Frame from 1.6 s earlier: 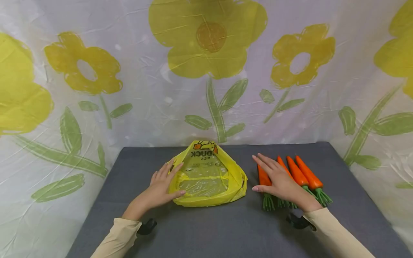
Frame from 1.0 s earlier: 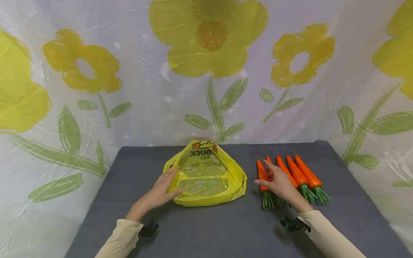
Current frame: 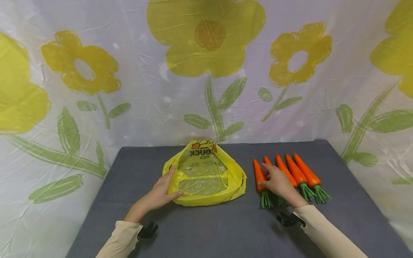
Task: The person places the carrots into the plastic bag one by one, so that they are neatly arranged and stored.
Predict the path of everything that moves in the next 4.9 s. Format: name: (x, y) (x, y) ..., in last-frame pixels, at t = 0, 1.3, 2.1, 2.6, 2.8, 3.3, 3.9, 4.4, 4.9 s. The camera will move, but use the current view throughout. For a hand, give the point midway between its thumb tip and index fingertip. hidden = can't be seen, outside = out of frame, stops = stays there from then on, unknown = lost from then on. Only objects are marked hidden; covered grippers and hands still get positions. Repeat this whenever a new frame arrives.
orange toy carrot with green stem: (261, 179) (258, 179) (257, 176) (255, 171) (252, 169) (243, 167) (230, 167) (221, 169) (212, 170)
right hand: (256, 173) (252, 175) (252, 172) (250, 166) (248, 164) (238, 162) (225, 162) (216, 164) (207, 164)

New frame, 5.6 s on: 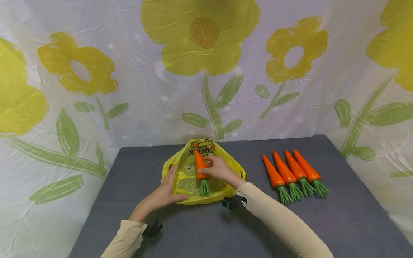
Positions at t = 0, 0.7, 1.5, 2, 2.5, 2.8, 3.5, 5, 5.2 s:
orange toy carrot with green stem: (201, 170) (193, 172) (188, 173) (186, 176) (184, 178) stops
right hand: (196, 164) (189, 168) (184, 170) (182, 173) stops

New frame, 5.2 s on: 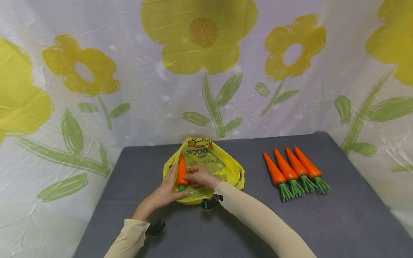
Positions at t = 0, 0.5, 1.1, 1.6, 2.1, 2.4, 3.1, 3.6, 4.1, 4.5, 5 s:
right hand: (182, 173) (181, 173) (183, 174) (193, 167) (219, 159) (239, 156) (269, 157) (271, 158) (269, 161) (267, 163) (265, 164)

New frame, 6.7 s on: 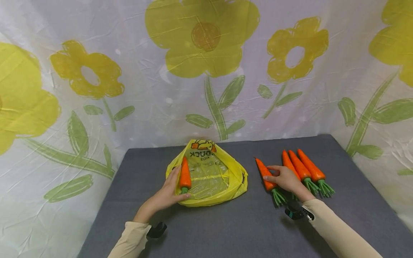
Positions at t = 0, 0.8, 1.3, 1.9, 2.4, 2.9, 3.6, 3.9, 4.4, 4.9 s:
orange toy carrot with green stem: (267, 178) (268, 178) (267, 175) (266, 171) (260, 170) (252, 167) (237, 167) (232, 167) (225, 166) (218, 167)
right hand: (261, 172) (262, 174) (263, 171) (261, 168) (255, 166) (247, 164) (232, 163) (227, 163) (221, 163) (213, 162)

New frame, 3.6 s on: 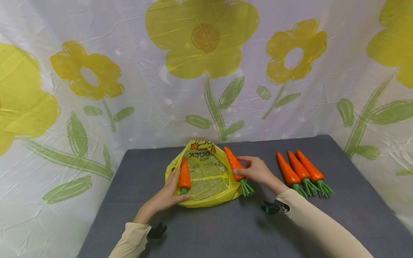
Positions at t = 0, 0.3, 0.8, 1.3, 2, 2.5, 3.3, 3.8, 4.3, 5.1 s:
orange toy carrot with green stem: (236, 168) (232, 168) (225, 166) (218, 168) (206, 169) (200, 169) (196, 170) (195, 170) (194, 174) (194, 175)
right hand: (232, 164) (227, 164) (220, 163) (212, 163) (201, 164) (196, 165) (192, 166) (191, 167) (190, 170) (190, 172)

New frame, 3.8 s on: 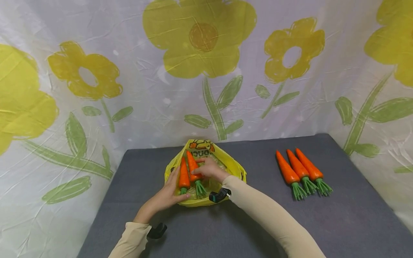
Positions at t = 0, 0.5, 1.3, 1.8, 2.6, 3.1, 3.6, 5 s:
right hand: (190, 166) (189, 170) (189, 171) (189, 172) (189, 172) (189, 172) (189, 172) (212, 161)

